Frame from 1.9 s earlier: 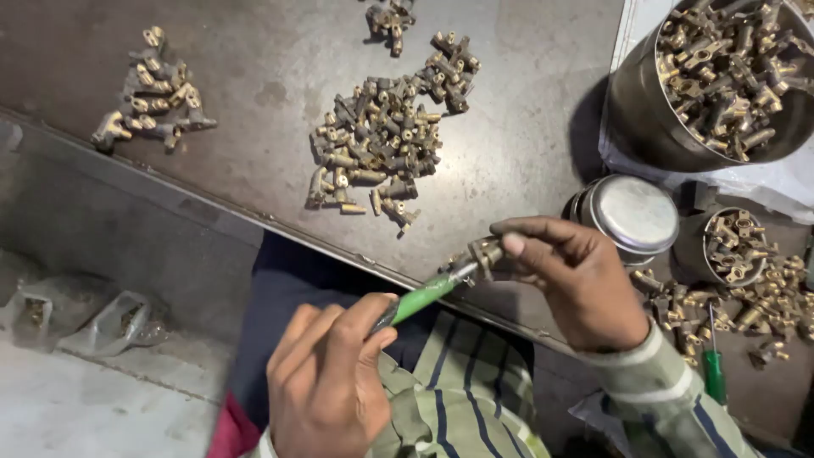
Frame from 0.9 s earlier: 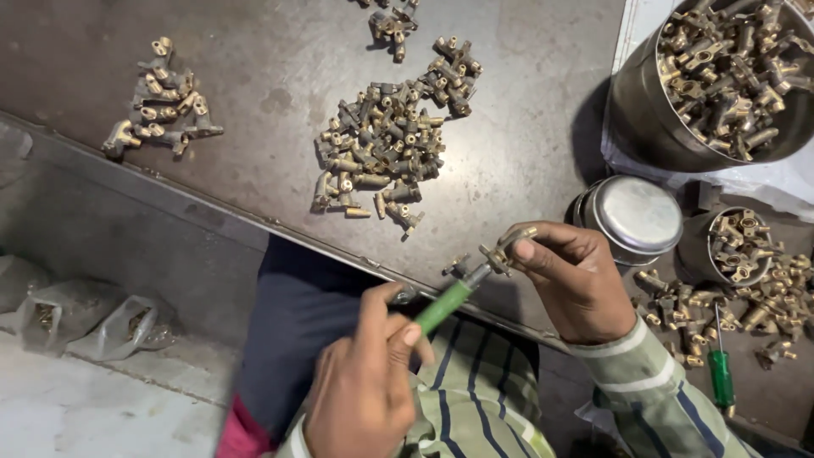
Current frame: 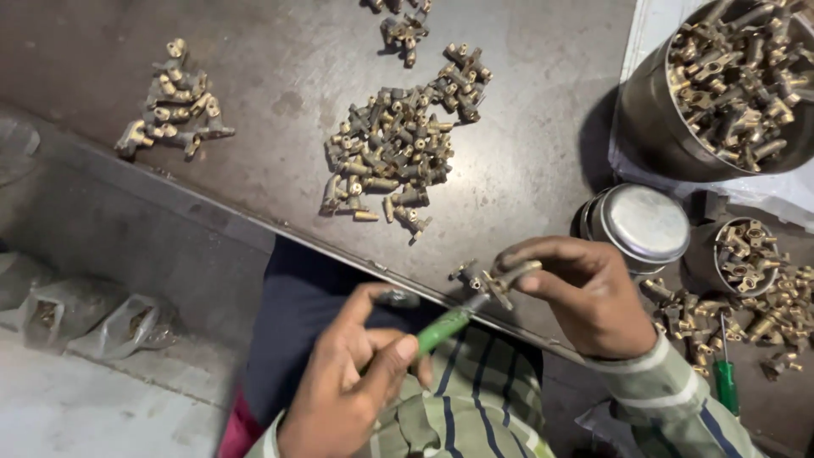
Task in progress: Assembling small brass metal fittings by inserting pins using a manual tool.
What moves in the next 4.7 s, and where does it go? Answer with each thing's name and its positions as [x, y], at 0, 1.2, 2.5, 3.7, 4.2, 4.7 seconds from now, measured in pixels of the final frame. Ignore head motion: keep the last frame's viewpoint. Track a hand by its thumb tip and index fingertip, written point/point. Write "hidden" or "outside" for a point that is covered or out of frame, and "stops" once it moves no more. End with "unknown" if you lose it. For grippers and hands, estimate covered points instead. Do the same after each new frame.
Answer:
green-handled pin tool: [440, 331] [426, 324] [322, 251] [333, 281] [345, 286] [384, 292]
brass valve fitting: [412, 198] [412, 198] [412, 198] [412, 198] [413, 190] [488, 223]
left hand: [411, 342]/[410, 288] [407, 337]/[392, 273] [304, 283]/[269, 231] [310, 308]/[274, 259] [326, 316]/[290, 272] [364, 311]/[325, 259]
right hand: [524, 283]/[513, 263] [521, 276]/[509, 256] [552, 57]/[546, 49] unknown

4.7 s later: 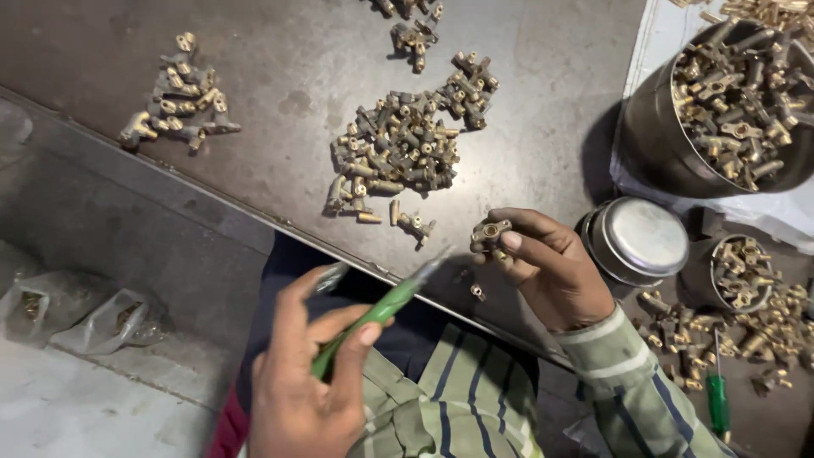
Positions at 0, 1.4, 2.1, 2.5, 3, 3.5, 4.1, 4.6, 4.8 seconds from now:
green-handled pin tool: [387, 305] [358, 343] [442, 335] [545, 385] [570, 415] [569, 410] [532, 372] [431, 309] [457, 301]
brass valve fitting: [491, 238] [412, 295] [482, 366] hidden hidden hidden hidden [533, 241] [520, 259]
tapered brass pin: hidden hidden [486, 269] [483, 280] [490, 314] [489, 310] [479, 270] [509, 256] hidden
left hand: [366, 324]/[328, 270] [358, 354]/[333, 317] [424, 344]/[403, 286] [422, 360]/[413, 281] [415, 342]/[478, 291] [408, 343]/[474, 283] [446, 363]/[452, 288] [401, 326]/[390, 299] [418, 333]/[434, 301]
right hand: [512, 241]/[492, 219] [520, 252]/[489, 246] [483, 326]/[461, 308] [524, 339]/[499, 305] [530, 368]/[503, 329] [534, 360]/[507, 325] [524, 322]/[491, 292] [568, 235]/[543, 222] [550, 253]/[525, 232]

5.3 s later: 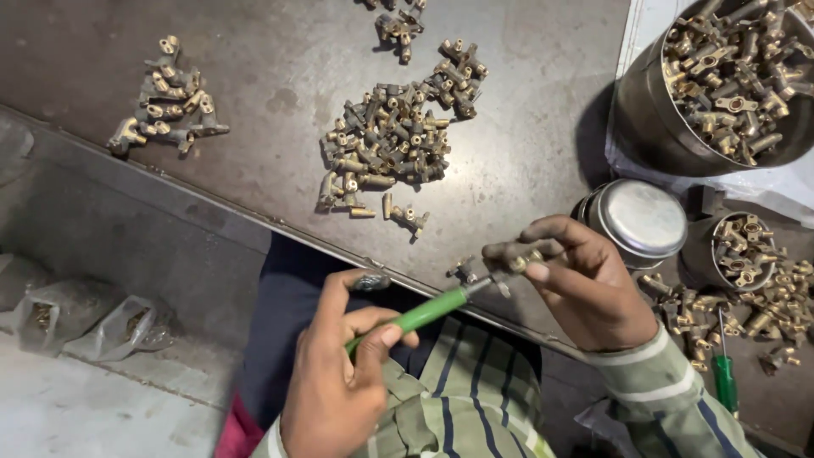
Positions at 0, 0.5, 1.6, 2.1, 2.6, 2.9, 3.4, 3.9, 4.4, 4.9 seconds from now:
green-handled pin tool: [429, 310] [441, 304] [435, 293] [415, 293] [377, 287] [371, 280] [416, 285] [325, 329] [412, 326] [547, 370]
brass valve fitting: [511, 265] [510, 248] [504, 255] [673, 134] hidden hidden hidden hidden hidden hidden
brass valve fitting: [466, 109] [466, 109] [466, 109] [466, 109] [465, 111] [479, 169] [468, 234] [373, 277] [513, 264] hidden
tapered brass pin: hidden hidden hidden hidden hidden hidden hidden hidden [457, 245] [469, 267]
left hand: [389, 323]/[374, 277] [409, 323]/[402, 281] [386, 323]/[400, 291] [402, 311]/[371, 251] [370, 307]/[335, 251] [366, 296]/[333, 254] [418, 318]/[421, 269] [322, 346]/[305, 313] [393, 332]/[388, 278] [408, 345]/[400, 264]
right hand: [538, 262]/[522, 231] [531, 246]/[513, 235] [534, 242]/[506, 234] [694, 161]/[680, 143] [472, 123]/[478, 106] [482, 173]/[483, 170] [474, 264]/[482, 247] [469, 241]/[453, 226] [517, 233]/[486, 228] [514, 316]/[487, 280]

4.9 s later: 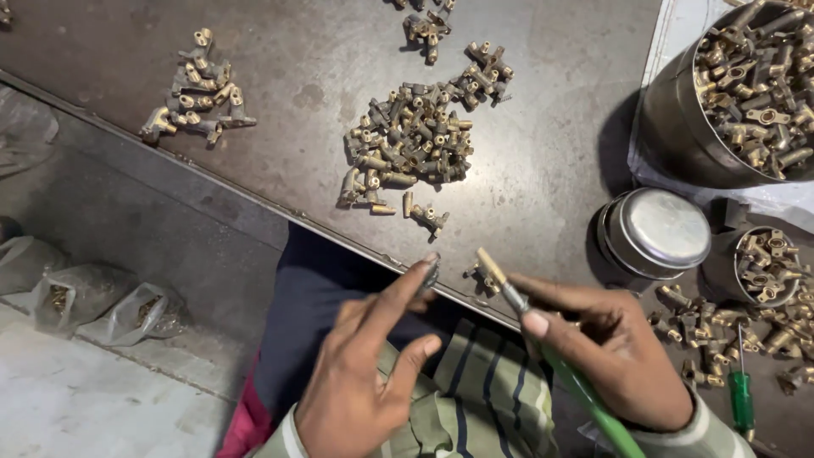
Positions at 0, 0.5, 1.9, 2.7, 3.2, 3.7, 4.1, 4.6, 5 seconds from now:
green-handled pin tool: [566, 373] [564, 386] [423, 293] [437, 306] [449, 296] [451, 299] [444, 308] [453, 312] [451, 294]
brass valve fitting: hidden hidden [534, 230] [525, 261] [532, 242] [536, 236] [534, 261] [529, 266] [538, 236]
tapered brass pin: [490, 266] [487, 290] [509, 239] hidden hidden hidden hidden hidden hidden
left hand: [428, 340]/[425, 258] [406, 301]/[471, 260] [396, 311]/[377, 284] [400, 321]/[386, 278] [428, 320]/[414, 277] [435, 316]/[417, 272] [428, 316]/[409, 269] [426, 325]/[414, 267] [431, 310]/[409, 260]
right hand: [534, 318]/[507, 281] [527, 341]/[507, 304] [567, 223]/[533, 208] [548, 262]/[533, 228] [548, 244]/[528, 233] [555, 229]/[537, 228] [577, 248]/[528, 229] [545, 272]/[528, 254] [602, 219]/[581, 192]

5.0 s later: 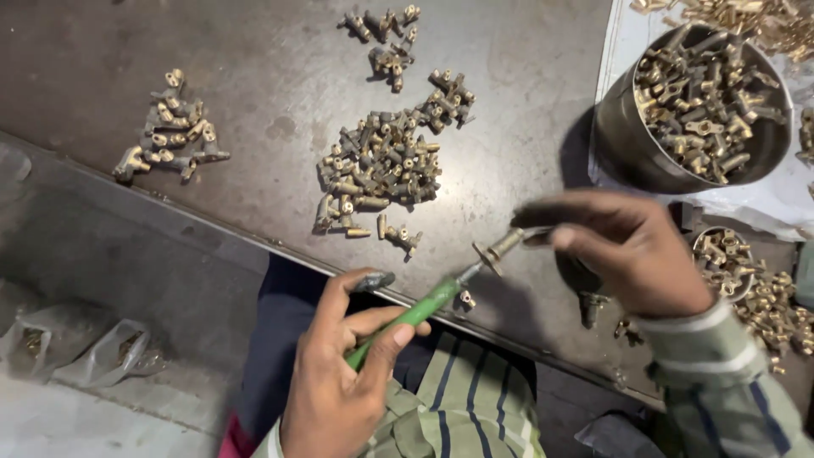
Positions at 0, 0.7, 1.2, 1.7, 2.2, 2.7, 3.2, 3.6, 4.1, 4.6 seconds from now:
green-handled pin tool: [425, 308] [465, 277] [418, 261] [363, 251] [409, 252] [373, 337] [364, 339] [422, 337] [537, 388] [539, 394]
brass valve fitting: [500, 248] [537, 257] [517, 213] hidden hidden hidden hidden hidden hidden hidden
brass valve fitting: [462, 93] [462, 93] [462, 93] [475, 86] [476, 205] [435, 293] [408, 280] [466, 350] hidden hidden
tapered brass pin: hidden hidden hidden hidden hidden hidden hidden [468, 261] [458, 291] [462, 302]
left hand: [406, 325]/[383, 277] [450, 287]/[435, 221] [403, 278]/[373, 226] [349, 268]/[322, 228] [393, 272]/[367, 232] [361, 357]/[337, 299] [356, 350]/[326, 311] [403, 340]/[390, 282] [397, 356]/[413, 283] [359, 314]/[434, 280]
right hand: [563, 227]/[542, 203] [571, 237]/[539, 237] [524, 206]/[513, 202] [453, 89]/[466, 78] [487, 220]/[478, 195] [442, 307]/[427, 276] [435, 269]/[422, 252] [476, 295]/[448, 277] [501, 338]/[479, 308] [501, 345]/[479, 316]

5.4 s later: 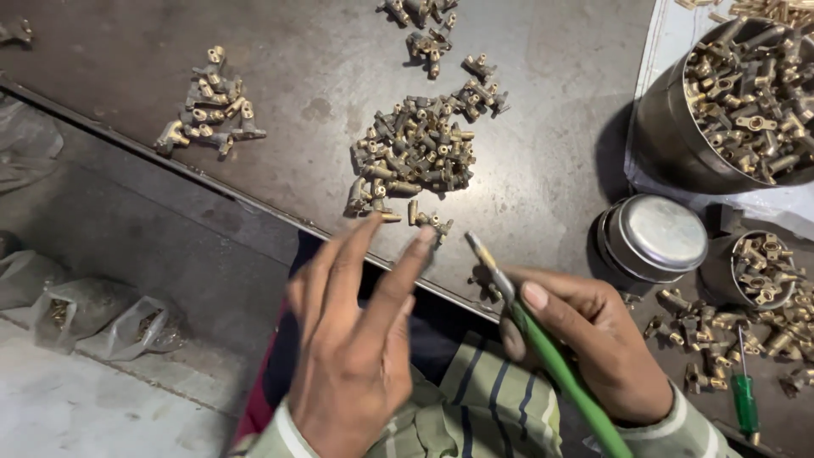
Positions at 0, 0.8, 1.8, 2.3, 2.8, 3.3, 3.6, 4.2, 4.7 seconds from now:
green-handled pin tool: [549, 356] [454, 290] [448, 305] [451, 308] [452, 291] [428, 308] [449, 299] [433, 297] [430, 302]
brass valve fitting: hidden [516, 254] [526, 254] [522, 252] [526, 254] [588, 216] [543, 252] [510, 259] [591, 235]
tapered brass pin: [481, 252] hidden hidden hidden hidden [520, 254] [519, 263] hidden hidden
left hand: [401, 314]/[422, 233] [420, 316]/[431, 288] [429, 326]/[415, 282] [434, 321]/[415, 279] [425, 314]/[418, 285] [418, 319]/[382, 275] [413, 310]/[413, 298] [403, 319]/[395, 290] [422, 315]/[384, 258]
right hand: [532, 292]/[488, 281] [552, 242]/[523, 222] [546, 254]/[530, 239] [550, 243]/[534, 234] [569, 240]/[529, 233] [623, 214]/[603, 198] [571, 249]/[556, 229] [548, 266]/[527, 244] [611, 244]/[607, 221]

